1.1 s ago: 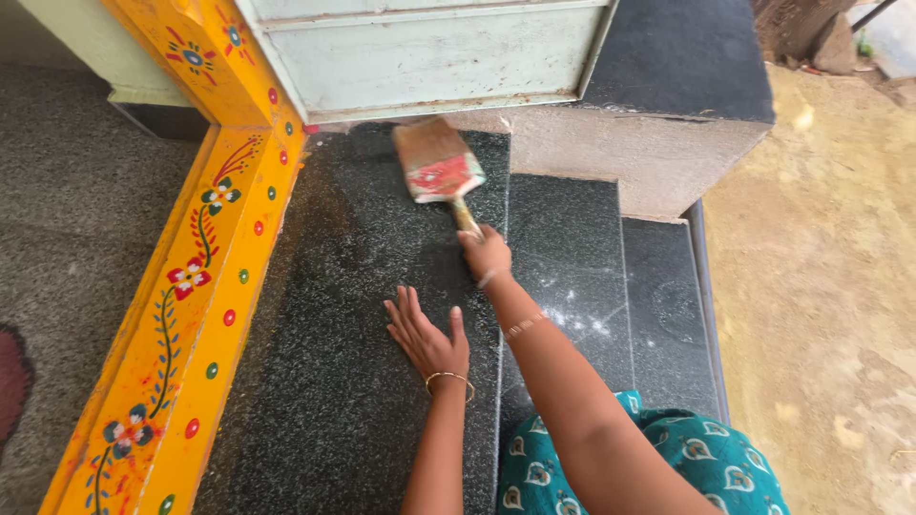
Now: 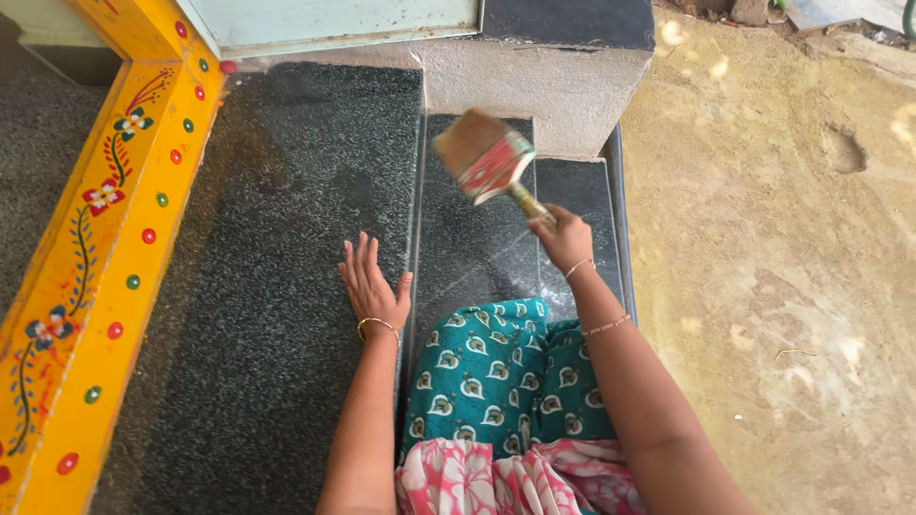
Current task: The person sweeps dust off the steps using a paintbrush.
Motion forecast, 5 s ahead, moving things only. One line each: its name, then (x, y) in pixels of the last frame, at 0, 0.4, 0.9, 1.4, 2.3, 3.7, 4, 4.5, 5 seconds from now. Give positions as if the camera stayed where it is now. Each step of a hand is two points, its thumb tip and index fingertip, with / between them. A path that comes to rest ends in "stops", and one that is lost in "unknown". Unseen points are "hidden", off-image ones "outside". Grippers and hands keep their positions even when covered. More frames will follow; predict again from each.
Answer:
wide paintbrush with red band: (492, 166) (390, 326) (502, 202) (478, 263) (478, 261) (477, 260) (477, 259) (482, 252) (482, 252)
left hand: (411, 270)/(371, 238) (411, 255)/(376, 226) (439, 279)/(405, 245) (436, 273)/(411, 236) unknown
right hand: (528, 221)/(542, 206) (475, 311)/(468, 290) (551, 240)/(555, 233) (538, 273)/(539, 266) (537, 269)/(539, 265) (536, 267)/(539, 264) (536, 267)/(540, 264) (547, 267)/(550, 259) (544, 260)/(546, 253)

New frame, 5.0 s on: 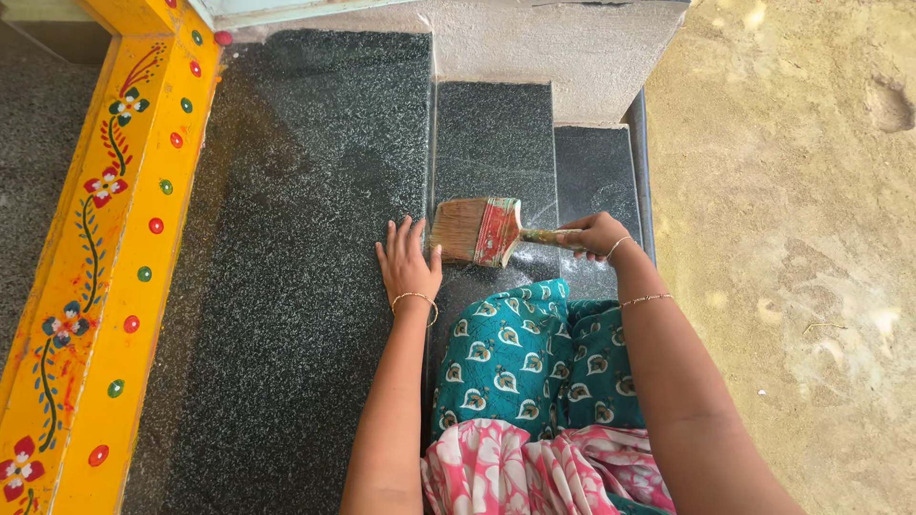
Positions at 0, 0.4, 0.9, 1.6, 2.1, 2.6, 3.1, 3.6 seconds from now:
wide paintbrush with red band: (494, 233) (492, 201) (489, 193) (492, 188) (490, 173) (484, 119) (519, 131) (476, 112)
left hand: (437, 248)/(421, 221) (440, 248)/(424, 225) (442, 238)/(424, 212) (443, 228)/(424, 202) (444, 219)/(425, 192) (447, 208)/(427, 181) (449, 205)/(427, 179) (453, 213)/(431, 183)
right hand: (559, 240)/(561, 233) (548, 222)/(554, 217) (545, 216)/(551, 212) (545, 210)/(552, 207) (539, 201)/(548, 197) (517, 154)/(527, 148) (521, 187)/(527, 187) (481, 149)/(488, 132)

